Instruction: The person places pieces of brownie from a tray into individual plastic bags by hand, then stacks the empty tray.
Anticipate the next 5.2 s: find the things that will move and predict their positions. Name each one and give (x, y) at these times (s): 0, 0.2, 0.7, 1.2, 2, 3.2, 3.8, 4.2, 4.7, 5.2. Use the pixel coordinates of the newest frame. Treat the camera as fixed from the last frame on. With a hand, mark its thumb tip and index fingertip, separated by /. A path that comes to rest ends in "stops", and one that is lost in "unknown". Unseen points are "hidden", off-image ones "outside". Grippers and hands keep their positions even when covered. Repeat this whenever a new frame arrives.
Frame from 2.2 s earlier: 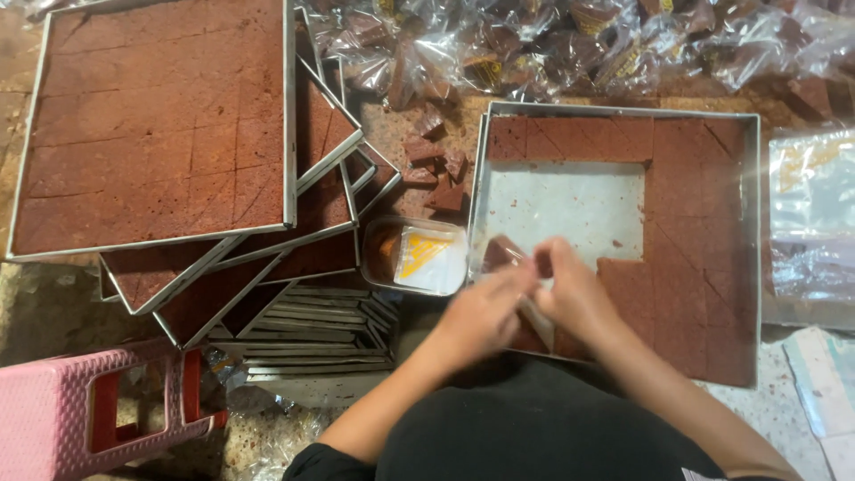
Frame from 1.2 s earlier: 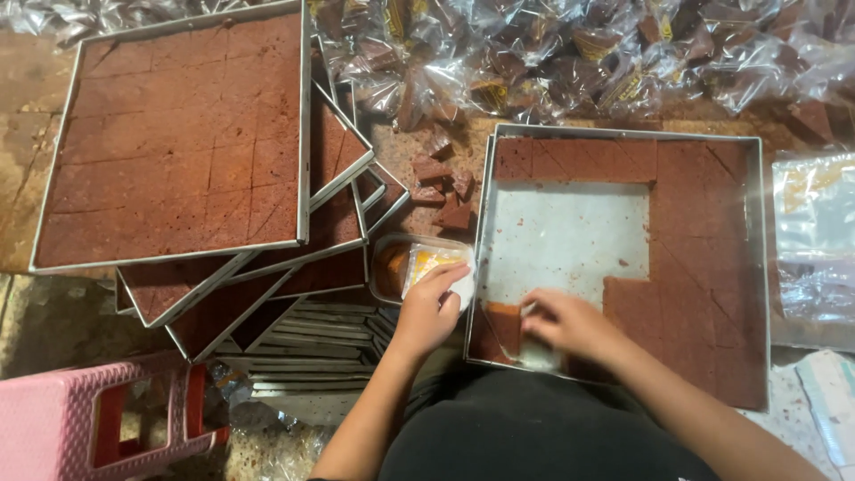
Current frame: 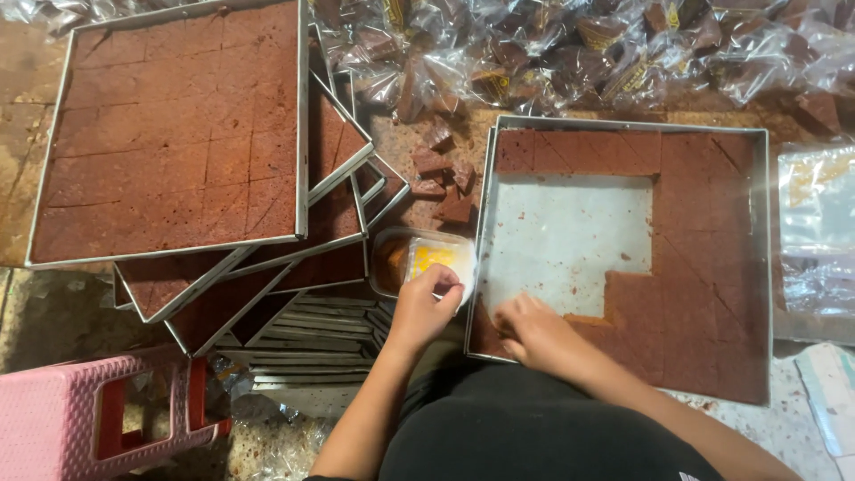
brownie piece: (506, 325) (541, 288) (530, 285) (552, 143) hidden hidden hidden hidden hidden hidden
clear plastic bag: (442, 266) (447, 271) (483, 285) (549, 152) hidden hidden hidden hidden hidden hidden
brownie piece: (484, 339) (484, 339) (484, 339) (484, 339) (504, 293) hidden hidden hidden hidden hidden
clear plastic bag: hidden hidden (437, 270) (440, 273) (461, 277) hidden hidden hidden hidden hidden
brownie piece: hidden hidden hidden (584, 351) hidden (587, 356) (506, 282) (591, 173) hidden hidden
clear plastic bag: hidden hidden hidden hidden hidden (445, 272) (481, 279) (587, 178) hidden hidden
brownie piece: hidden hidden hidden hidden hidden hidden hidden (570, 320) (553, 301) (538, 272)
clear plastic bag: hidden hidden hidden hidden hidden hidden (434, 274) (434, 274) (444, 269) (542, 285)
left hand: (461, 289)/(458, 282) (459, 288)/(473, 267) (475, 314)/(493, 273) (469, 294)/(463, 273) (466, 296)/(481, 268) (473, 291)/(467, 289) (487, 299)/(501, 258) (479, 290)/(481, 273) (464, 288)/(470, 276) (527, 325)/(553, 308)
right hand: (506, 349)/(497, 317) (522, 314)/(533, 282) (531, 297)/(520, 268) (594, 228)/(589, 180) (493, 310)/(490, 288) (596, 382)/(572, 345) (530, 301)/(504, 280) (606, 246)/(595, 204) (562, 318)/(545, 299) (543, 290)/(526, 270)

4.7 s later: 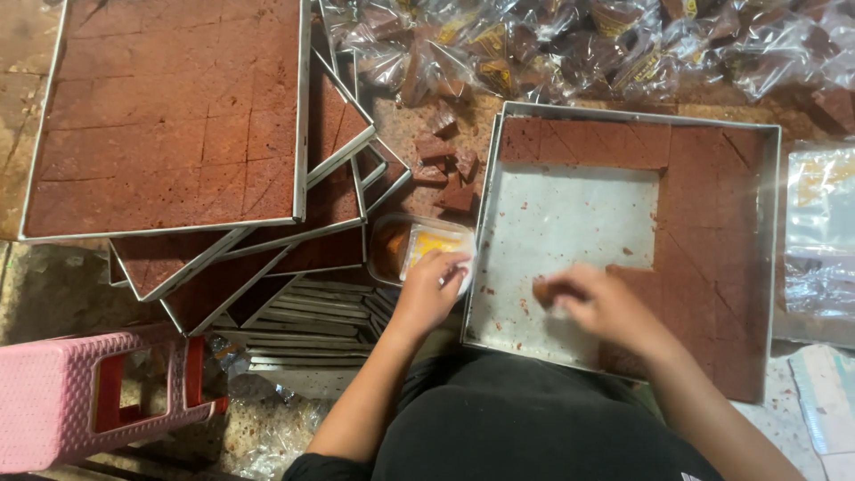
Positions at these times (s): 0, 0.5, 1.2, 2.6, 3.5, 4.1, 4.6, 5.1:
brownie piece: (552, 290) (538, 260) hidden hidden hidden hidden hidden hidden
clear plastic bag: (442, 254) (541, 273) hidden hidden hidden hidden hidden hidden
brownie piece: hidden hidden hidden (525, 275) (584, 216) hidden hidden hidden
clear plastic bag: hidden hidden hidden (441, 255) (589, 246) hidden hidden hidden
brownie piece: hidden hidden (625, 348) (625, 348) (625, 348) (592, 308) (526, 281) hidden
clear plastic bag: hidden hidden hidden hidden (436, 255) (442, 254) (506, 274) hidden
brownie piece: hidden hidden hidden hidden hidden (587, 335) (577, 321) (565, 306)
left hand: (462, 274)/(468, 262) (524, 313)/(551, 297) (459, 278)/(461, 276) (465, 270)/(467, 267) (486, 277)/(492, 262) (464, 275)/(468, 270) (503, 288)/(514, 252) (461, 284)/(461, 275)
right hand: (559, 307)/(543, 287) (542, 279)/(525, 258) (631, 310)/(624, 286) (523, 289)/(523, 234) (567, 281)/(576, 221) (578, 327)/(575, 298) (540, 301)/(514, 279) (606, 258)/(586, 231)

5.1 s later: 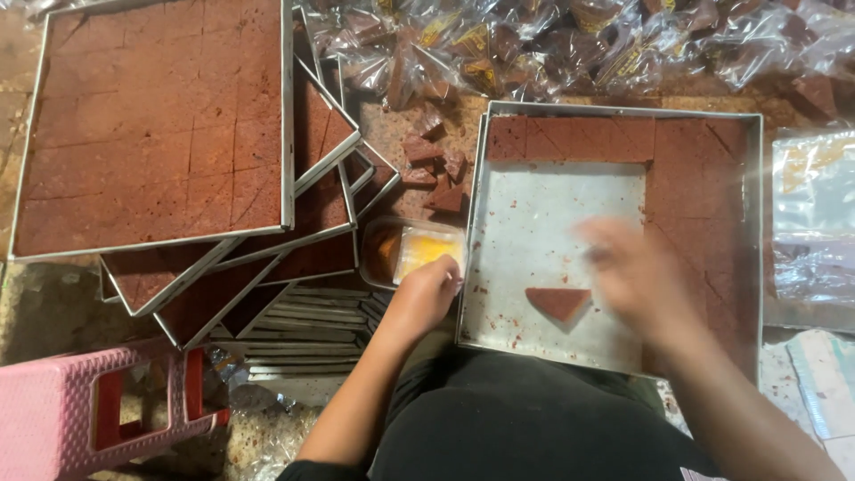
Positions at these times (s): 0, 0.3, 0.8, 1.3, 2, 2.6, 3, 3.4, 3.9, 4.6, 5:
brownie piece: (558, 303) (570, 318) (528, 257) hidden hidden hidden hidden hidden hidden hidden hidden
clear plastic bag: (430, 255) (434, 254) (538, 276) hidden hidden hidden hidden hidden hidden hidden hidden
brownie piece: hidden hidden hidden hidden (512, 277) (491, 260) (501, 251) hidden hidden hidden hidden
clear plastic bag: hidden hidden (432, 260) (432, 260) (431, 261) (465, 257) (503, 267) hidden hidden hidden hidden
brownie piece: hidden hidden hidden hidden (500, 308) (503, 302) (503, 302) (503, 302) (489, 266) hidden hidden
clear plastic bag: hidden hidden hidden hidden hidden hidden (428, 261) (432, 258) (463, 264) hidden hidden
clear plastic bag: hidden hidden hidden hidden hidden hidden hidden hidden (424, 258) (437, 258) (460, 274)
left hand: (457, 286)/(456, 277) (455, 282)/(458, 271) (529, 320)/(555, 303) (509, 321)/(516, 315) (465, 278)/(461, 266) (463, 271)/(473, 232) (510, 312)/(533, 288) (463, 280)/(456, 275) (476, 279)/(484, 239) (455, 279)/(460, 272) (465, 271)/(470, 260)
right hand: (597, 254)/(576, 229) (559, 339)/(548, 304) (554, 286)/(530, 264) (671, 180)/(747, 152) (513, 291)/(517, 256) (516, 280)/(493, 260) (520, 275)/(512, 242) (541, 272)/(503, 244) (509, 282)/(488, 269) (512, 312)/(509, 287) (494, 291)/(488, 273)

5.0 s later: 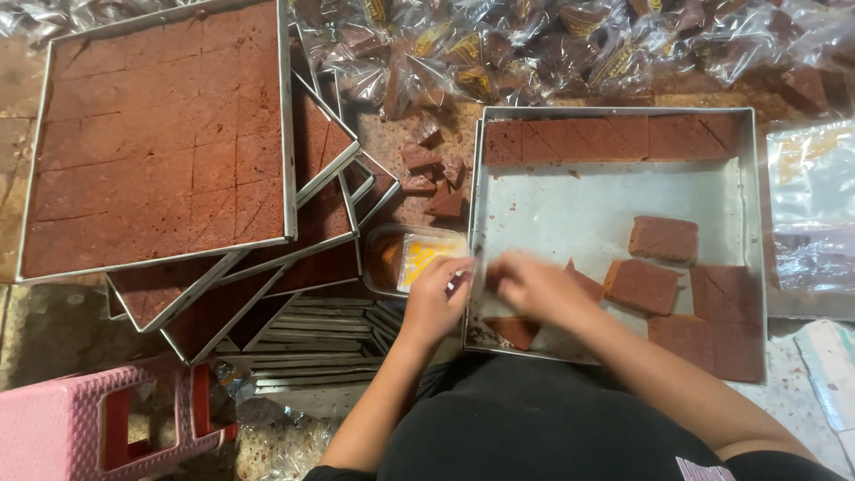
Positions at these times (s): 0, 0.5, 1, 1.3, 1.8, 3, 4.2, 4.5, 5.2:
brownie piece: (500, 281) (519, 256) hidden hidden hidden hidden hidden hidden hidden
clear plastic bag: (462, 277) (522, 272) hidden hidden hidden hidden hidden hidden hidden
brownie piece: (514, 330) (514, 330) (504, 331) (537, 246) (509, 248) hidden hidden hidden hidden
clear plastic bag: hidden (432, 264) (437, 262) (452, 271) (520, 259) hidden hidden hidden hidden
brownie piece: (584, 283) (584, 283) (584, 283) (584, 283) hidden (526, 290) hidden hidden hidden
clear plastic bag: hidden hidden hidden hidden (428, 264) (492, 276) hidden hidden hidden
brownie piece: hidden hidden hidden hidden hidden (523, 314) (504, 285) (549, 274) hidden
clear plastic bag: hidden hidden hidden hidden hidden (427, 265) (478, 270) (547, 280) hidden
brownie piece: (643, 287) (643, 287) (643, 287) (643, 287) (643, 287) (643, 287) (643, 287) (643, 287) (554, 331)
left hand: (467, 273)/(472, 262) (511, 311)/(532, 289) (449, 285)/(458, 276) (460, 285)/(484, 269) (524, 324)/(555, 296) (491, 291)/(501, 256) (481, 289)/(490, 250) (489, 292)/(503, 274) (458, 281)/(459, 273)
right hand: (497, 292)/(489, 275) (527, 276)/(510, 265) (511, 350)/(502, 329) (517, 273)/(531, 215) (535, 280)/(524, 242) (526, 301)/(502, 286) (514, 297)/(492, 276) (562, 276)/(536, 254) (559, 343)/(551, 306)

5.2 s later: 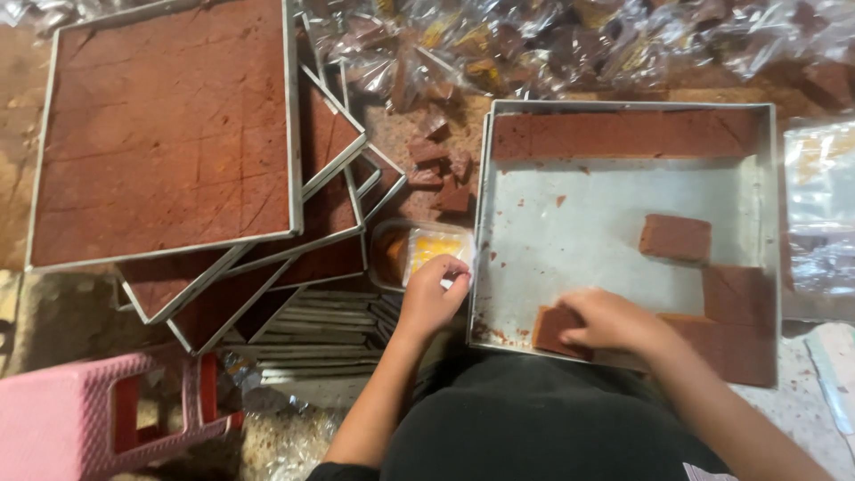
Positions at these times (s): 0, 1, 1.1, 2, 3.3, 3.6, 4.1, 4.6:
brownie piece: (562, 331) (538, 293) (542, 291) hidden hidden hidden hidden hidden
clear plastic bag: (440, 257) (505, 270) (507, 269) hidden hidden hidden hidden hidden
brownie piece: hidden hidden hidden (572, 336) (553, 280) (520, 264) (533, 266) hidden
clear plastic bag: hidden (437, 259) (437, 259) (439, 258) (513, 274) (493, 260) (518, 264) hidden
left hand: (466, 278)/(466, 270) (517, 279)/(518, 232) (519, 279)/(519, 231) (472, 287)/(464, 278) (524, 309)/(540, 274) (504, 282)/(513, 235) (536, 295)/(549, 258) (459, 278)/(456, 286)
right hand: (567, 343)/(559, 306) (529, 327)/(518, 270) (531, 307)/(522, 268) (594, 295)/(562, 266) (551, 298)/(553, 257) (547, 295)/(540, 289) (551, 291)/(558, 244) (719, 215)/(724, 196)

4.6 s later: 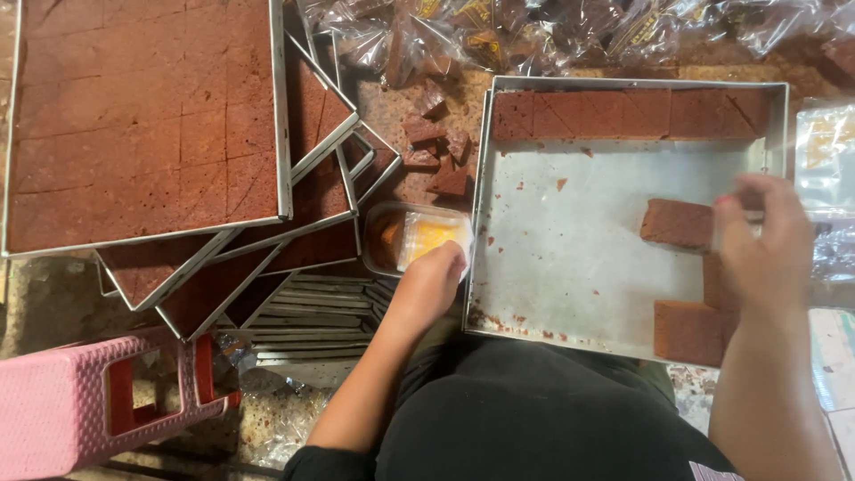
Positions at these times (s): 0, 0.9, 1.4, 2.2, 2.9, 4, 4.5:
brownie piece: (677, 224) (523, 246) hidden hidden hidden hidden hidden
clear plastic bag: (436, 240) (532, 256) hidden hidden hidden hidden hidden
brownie piece: (688, 331) (688, 331) (688, 331) (688, 331) (688, 331) (510, 245) hidden
clear plastic bag: hidden hidden hidden (435, 247) (435, 247) (521, 260) hidden
left hand: (456, 264)/(453, 272) (526, 305)/(553, 282) (462, 262)/(466, 257) (514, 311)/(529, 300) (519, 314)/(521, 308) (533, 301)/(562, 271) (459, 258)/(458, 265)
right hand: (729, 201)/(735, 181) (546, 268)/(543, 228) (522, 296)/(528, 273) (645, 249)/(647, 203) (573, 260)/(595, 266) (545, 262)/(546, 229) (631, 295)/(594, 272)

